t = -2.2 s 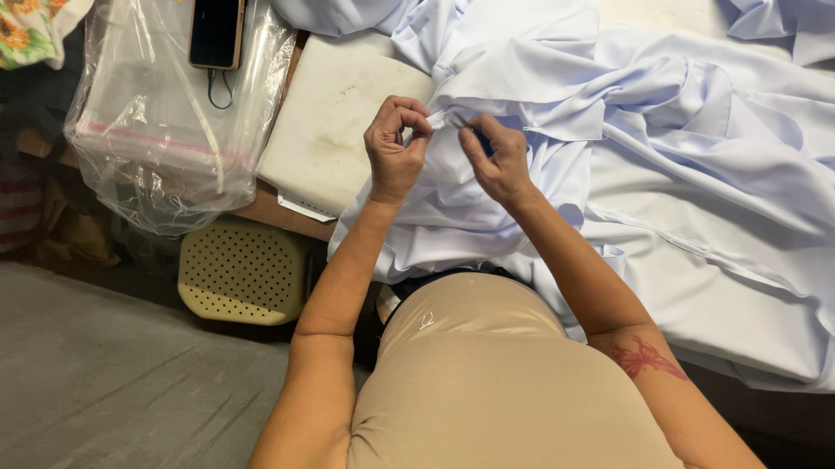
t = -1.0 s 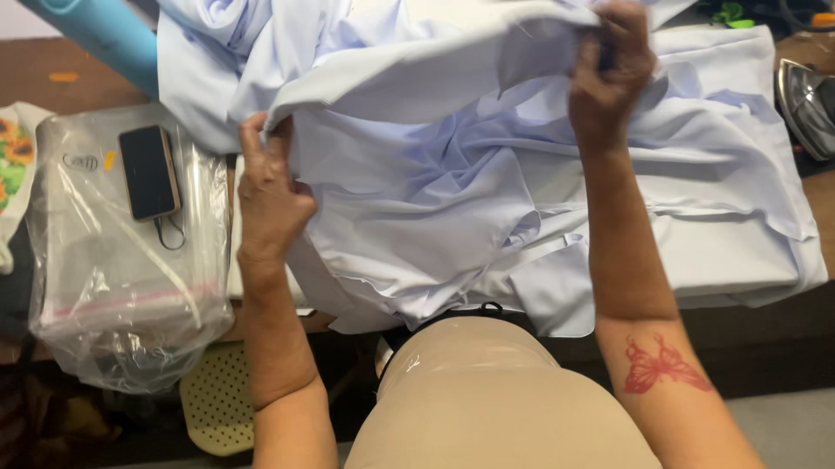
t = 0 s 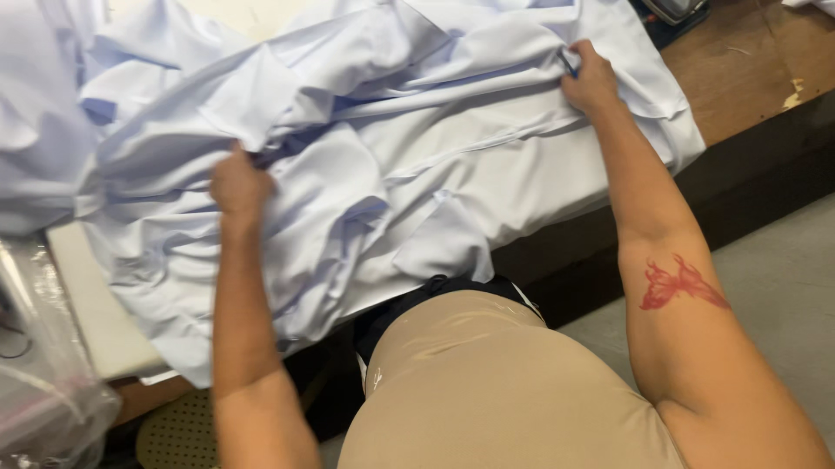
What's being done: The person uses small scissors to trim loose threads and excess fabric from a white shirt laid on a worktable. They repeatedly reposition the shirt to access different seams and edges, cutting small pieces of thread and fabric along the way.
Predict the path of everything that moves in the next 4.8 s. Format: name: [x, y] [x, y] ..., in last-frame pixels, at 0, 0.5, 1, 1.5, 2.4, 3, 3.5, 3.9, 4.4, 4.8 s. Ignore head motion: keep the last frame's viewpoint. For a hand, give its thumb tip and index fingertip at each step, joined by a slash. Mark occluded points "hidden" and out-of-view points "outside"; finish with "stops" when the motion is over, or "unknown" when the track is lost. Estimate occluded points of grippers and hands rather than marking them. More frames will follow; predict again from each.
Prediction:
white shirt: [372, 163] [354, 149] [381, 133] [358, 167] [362, 181] [377, 170] [404, 167] [379, 165] [382, 165] [405, 150]
small blue-handled thread scissors: [569, 63] [628, 25] [691, 106] [655, 67] [552, 51] [624, 55] [664, 130] [649, 97] [637, 105] [660, 117]
left hand: [253, 170]/[240, 152] [373, 230]/[349, 190] [233, 264]/[232, 251] [254, 304]/[240, 309] [159, 346]/[149, 337] [315, 260]/[305, 242] [340, 325]/[303, 258] [313, 262]/[266, 217] [363, 227]/[338, 189] [390, 248]/[359, 191]
right hand: [561, 68]/[571, 37] [628, 39]/[633, 30] [670, 113]/[692, 95] [633, 61]/[666, 39] [551, 64]/[552, 53] [614, 66]/[626, 58] [650, 136]/[664, 133] [638, 94]/[648, 83] [640, 112]/[644, 97] [644, 119]/[665, 108]

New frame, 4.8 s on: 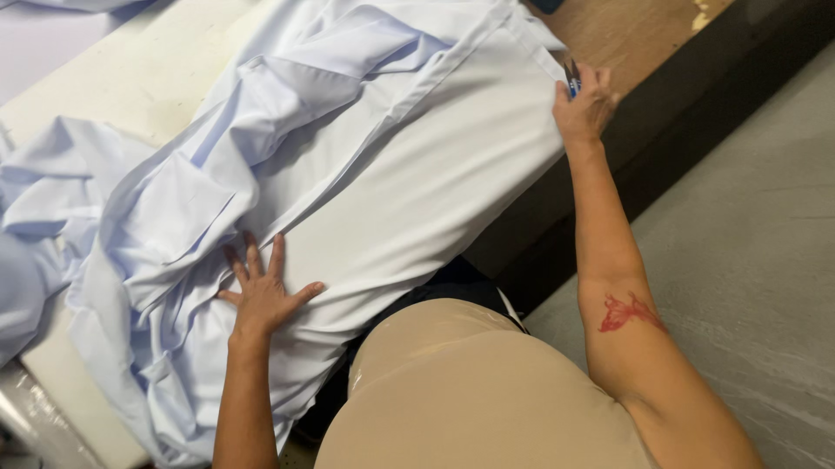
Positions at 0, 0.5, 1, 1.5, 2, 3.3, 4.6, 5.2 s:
white shirt: [307, 189] [285, 189] [300, 176] [290, 171] [278, 166] [253, 194] [235, 209] [225, 205]
small blue-handled thread scissors: [573, 81] [447, 80] [431, 99] [402, 105] [448, 95] [419, 81] [410, 87] hidden
left hand: [321, 292]/[277, 239] [403, 110]/[383, 95] [384, 92]/[379, 94] [376, 90]/[372, 96] [327, 79]/[333, 86] [328, 176]/[328, 152] [391, 106]/[386, 99] [386, 109]/[384, 105]
right hand: [557, 87]/[575, 69] [432, 76]/[437, 68] [423, 103]/[426, 96] [395, 111]/[410, 106] [436, 100]/[448, 91] [411, 84]/[413, 73] [388, 101]/[394, 86] [409, 61]/[414, 85]

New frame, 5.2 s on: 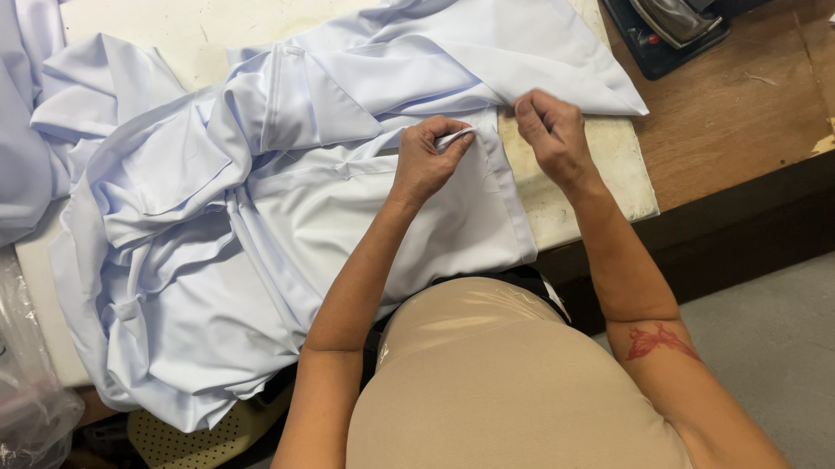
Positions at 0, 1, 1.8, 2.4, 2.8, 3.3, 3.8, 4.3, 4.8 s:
small blue-handled thread scissors: hidden [502, 140] [504, 130] [493, 143] [491, 145] [494, 144] [493, 140] [507, 119] [522, 137]
right hand: [512, 101]/[507, 124] [494, 136]/[506, 153] [478, 128]/[481, 132] [481, 147]/[501, 142] [480, 148]/[501, 143] [482, 146]/[501, 143] [481, 142]/[500, 139] [490, 128]/[491, 130] [501, 140]/[516, 128]

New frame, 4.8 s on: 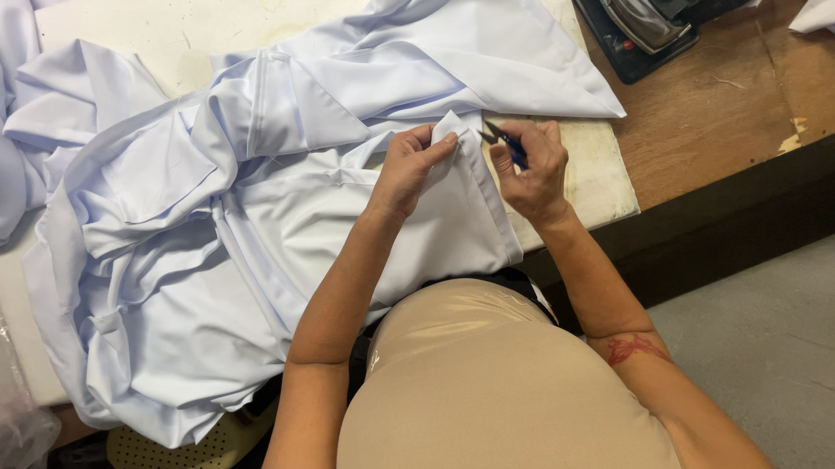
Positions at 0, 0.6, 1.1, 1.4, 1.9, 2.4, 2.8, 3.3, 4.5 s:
small blue-handled thread scissors: [505, 141] [488, 149] [481, 146] [504, 140] [486, 154] [477, 150] [490, 131] [480, 110] [497, 173]
left hand: [454, 137]/[460, 137] [447, 131]/[454, 141] [450, 131]/[454, 145] [446, 132]/[457, 138] [450, 134]/[457, 131] [451, 134]/[457, 130] [455, 125]/[460, 117] [479, 186]/[458, 163] [465, 166]/[460, 166]
right hand: [485, 144]/[499, 133] [472, 153]/[492, 145] [467, 150]/[486, 144] [482, 141]/[496, 134] [468, 162]/[488, 155] [465, 154]/[485, 149] [474, 137]/[476, 130] [469, 115]/[480, 114] [492, 179]/[501, 167]

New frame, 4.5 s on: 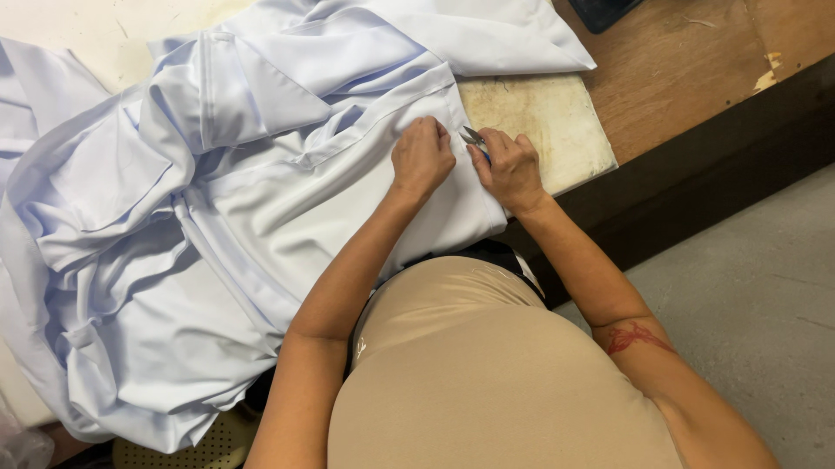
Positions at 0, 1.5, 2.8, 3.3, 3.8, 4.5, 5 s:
small blue-handled thread scissors: [478, 142] [480, 131] [487, 163] [480, 162] [511, 123] [483, 110] [475, 143]
left hand: [444, 137]/[439, 138] [448, 137]/[444, 143] [447, 142]/[444, 142] [448, 145]/[445, 142] [459, 151]/[470, 136] [457, 143]/[451, 120] [443, 135]/[437, 132]
right hand: [473, 148]/[482, 134] [478, 137]/[485, 129] [482, 166]/[490, 159] [479, 165]/[484, 162] [500, 120]/[507, 115] [466, 118]/[466, 118] [459, 148]/[479, 146]

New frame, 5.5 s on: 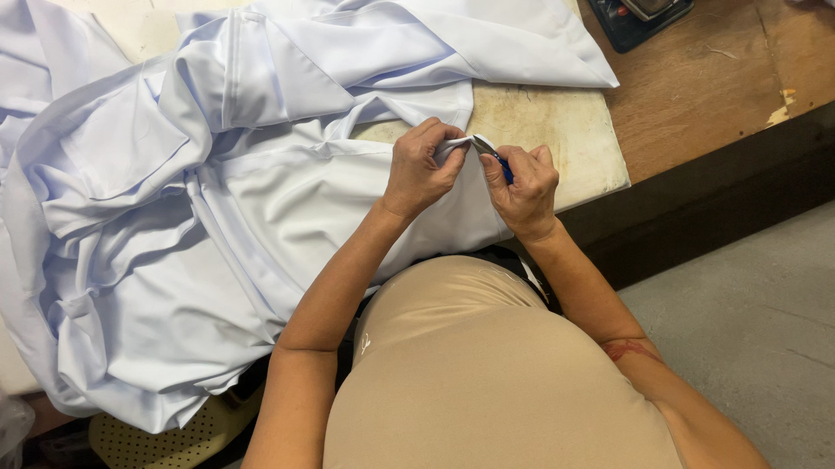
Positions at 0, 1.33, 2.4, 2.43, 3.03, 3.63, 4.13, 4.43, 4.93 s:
white shirt: [261, 169] [273, 205] [357, 173] [351, 179] [318, 225] [295, 250] [308, 197] [266, 230] [264, 232]
small blue-handled thread scissors: [494, 155] [530, 87] hidden hidden [554, 98] [545, 90] [311, 278] [263, 345] [272, 345]
left hand: [463, 146]/[460, 139] [367, 234]/[330, 197] [202, 342]/[179, 340] [198, 343]/[182, 342] [167, 347]/[157, 339] [28, 398]/[18, 386] [123, 403]/[85, 404] [82, 397]/[52, 391] [69, 389]/[29, 374]
right hand: [476, 160]/[492, 162] [525, 92]/[533, 89] unknown

